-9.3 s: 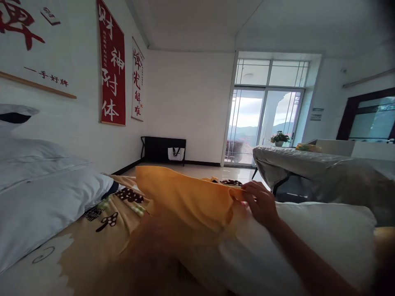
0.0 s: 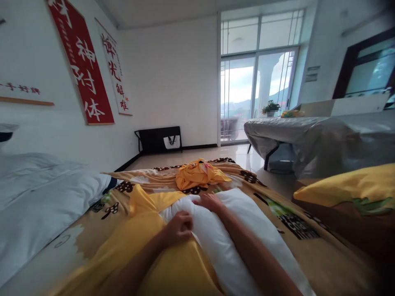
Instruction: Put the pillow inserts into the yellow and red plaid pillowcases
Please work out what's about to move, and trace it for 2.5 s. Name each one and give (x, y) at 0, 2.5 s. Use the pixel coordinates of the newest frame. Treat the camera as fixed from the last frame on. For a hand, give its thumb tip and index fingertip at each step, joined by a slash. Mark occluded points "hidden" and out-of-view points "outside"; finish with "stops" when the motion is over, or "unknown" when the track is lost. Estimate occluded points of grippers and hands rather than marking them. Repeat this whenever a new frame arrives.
yellow rabbit-print pillowcase: (145, 251) (177, 167)
white pillow insert: (235, 238) (183, 215)
right hand: (194, 199)/(199, 197) (181, 233)/(171, 229)

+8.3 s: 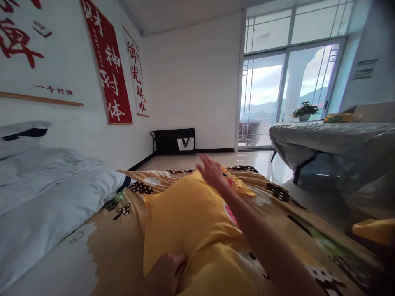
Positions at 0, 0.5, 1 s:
yellow rabbit-print pillowcase: (191, 234) (189, 226) (186, 218)

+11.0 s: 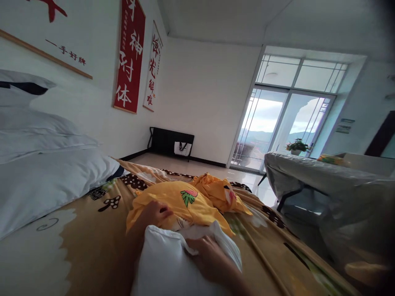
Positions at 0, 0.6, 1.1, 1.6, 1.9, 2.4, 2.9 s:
yellow rabbit-print pillowcase: (176, 206) (177, 206) (174, 204) (172, 203) (171, 202) (178, 198) (177, 197)
white pillow insert: (182, 263) (187, 266) (193, 265) (188, 259) (192, 262) (214, 257) (210, 256)
left hand: (172, 212)/(166, 219) (182, 227)/(180, 231) unknown
right hand: (194, 256)/(185, 254) (207, 251)/(202, 241) (214, 249)/(204, 228) (197, 242)/(179, 230) (193, 234)/(187, 232) (222, 228)/(211, 213) (223, 227)/(212, 210)

